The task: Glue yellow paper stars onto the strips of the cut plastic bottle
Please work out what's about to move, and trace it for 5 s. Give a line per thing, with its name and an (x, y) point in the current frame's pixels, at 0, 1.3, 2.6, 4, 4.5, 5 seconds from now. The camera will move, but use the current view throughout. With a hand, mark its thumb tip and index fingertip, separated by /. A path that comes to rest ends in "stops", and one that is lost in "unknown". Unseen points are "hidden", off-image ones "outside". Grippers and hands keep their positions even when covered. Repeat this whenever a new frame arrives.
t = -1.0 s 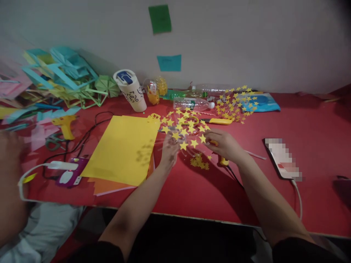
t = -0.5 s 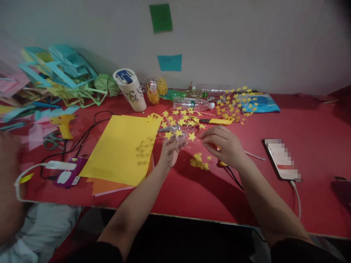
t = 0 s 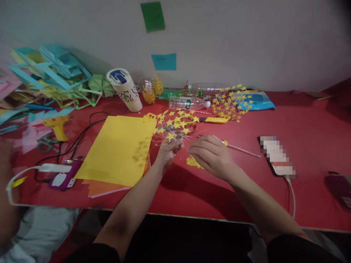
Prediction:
cut plastic bottle with yellow stars: (175, 130) (178, 132) (179, 131) (177, 131) (179, 132) (181, 135)
left hand: (182, 140)/(178, 135) (183, 143)/(179, 140) (183, 143)/(178, 138) (180, 142)/(179, 135) (183, 144)/(179, 140) (185, 146)/(181, 143)
right hand: (192, 153)/(186, 153) (193, 153)/(186, 153) (190, 154)/(187, 153) (190, 157)/(188, 155) (190, 158)/(187, 162) (197, 156)/(189, 156)

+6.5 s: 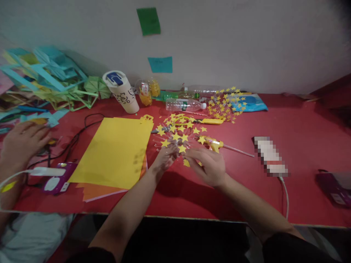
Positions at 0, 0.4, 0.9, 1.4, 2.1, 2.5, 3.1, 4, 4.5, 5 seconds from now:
left hand: (182, 148)/(178, 145) (179, 147)/(176, 142) (181, 148)/(178, 143) (177, 143)/(177, 138) (179, 143)/(178, 140) (180, 145)/(177, 137) (180, 147)/(176, 141) (178, 149)/(174, 141) (178, 148)/(173, 139) (177, 143)/(176, 139)
right hand: (189, 157)/(184, 158) (185, 156)/(181, 153) (187, 156)/(182, 156) (185, 166)/(186, 159) (182, 162)/(180, 163) (189, 158)/(183, 160) (188, 155)/(182, 155) (188, 155)/(181, 154) (186, 157)/(182, 155) (188, 159)/(186, 159)

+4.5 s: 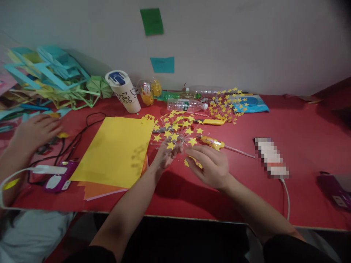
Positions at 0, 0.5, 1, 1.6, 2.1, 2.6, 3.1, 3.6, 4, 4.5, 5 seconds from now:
left hand: (180, 148)/(175, 139) (179, 143)/(177, 139) (181, 144)/(178, 141) (182, 145)/(179, 140) (183, 145)/(179, 143) (183, 145)/(177, 146) (183, 145)/(179, 143) (183, 146)/(180, 143) (183, 146)/(178, 147) (182, 145)/(177, 144) (181, 146)/(180, 141)

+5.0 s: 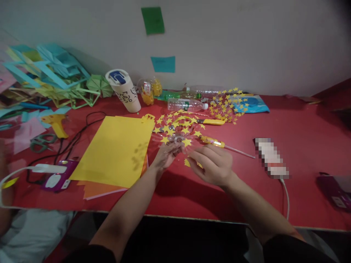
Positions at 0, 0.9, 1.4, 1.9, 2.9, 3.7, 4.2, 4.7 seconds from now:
left hand: (181, 145)/(180, 141) (178, 143)/(176, 138) (178, 142)/(176, 139) (183, 146)/(179, 140) (182, 145)/(180, 135) (180, 146)/(177, 134) (180, 147)/(178, 136) (183, 145)/(178, 143)

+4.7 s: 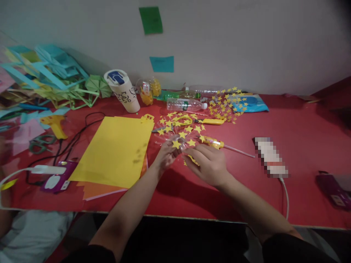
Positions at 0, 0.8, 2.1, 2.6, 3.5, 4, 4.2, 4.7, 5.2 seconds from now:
left hand: (182, 145)/(178, 143) (183, 147)/(177, 142) (182, 148)/(179, 134) (182, 148)/(180, 138) (178, 143)/(178, 139) (180, 147)/(176, 141) (182, 148)/(178, 141) (181, 148)/(177, 145) (180, 149)/(176, 143)
right hand: (185, 156)/(184, 154) (191, 158)/(183, 159) (187, 156)/(183, 155) (194, 156)/(186, 155) (191, 159)/(190, 161) (193, 158)/(189, 162) (194, 157)/(188, 160) (190, 155)/(185, 157) (191, 157)/(185, 159)

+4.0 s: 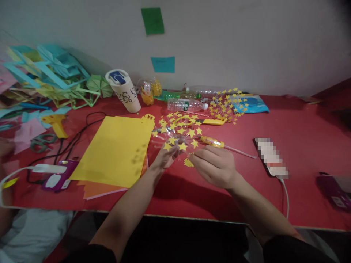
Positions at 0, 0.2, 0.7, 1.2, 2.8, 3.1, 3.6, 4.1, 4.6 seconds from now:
right hand: (194, 158)/(189, 162) (194, 157)/(189, 160) (190, 155)/(186, 157) (191, 157)/(185, 159) (187, 159)/(185, 160) (191, 162)/(188, 159) (189, 158)/(186, 160) (190, 156)/(186, 159) (190, 153)/(186, 153)

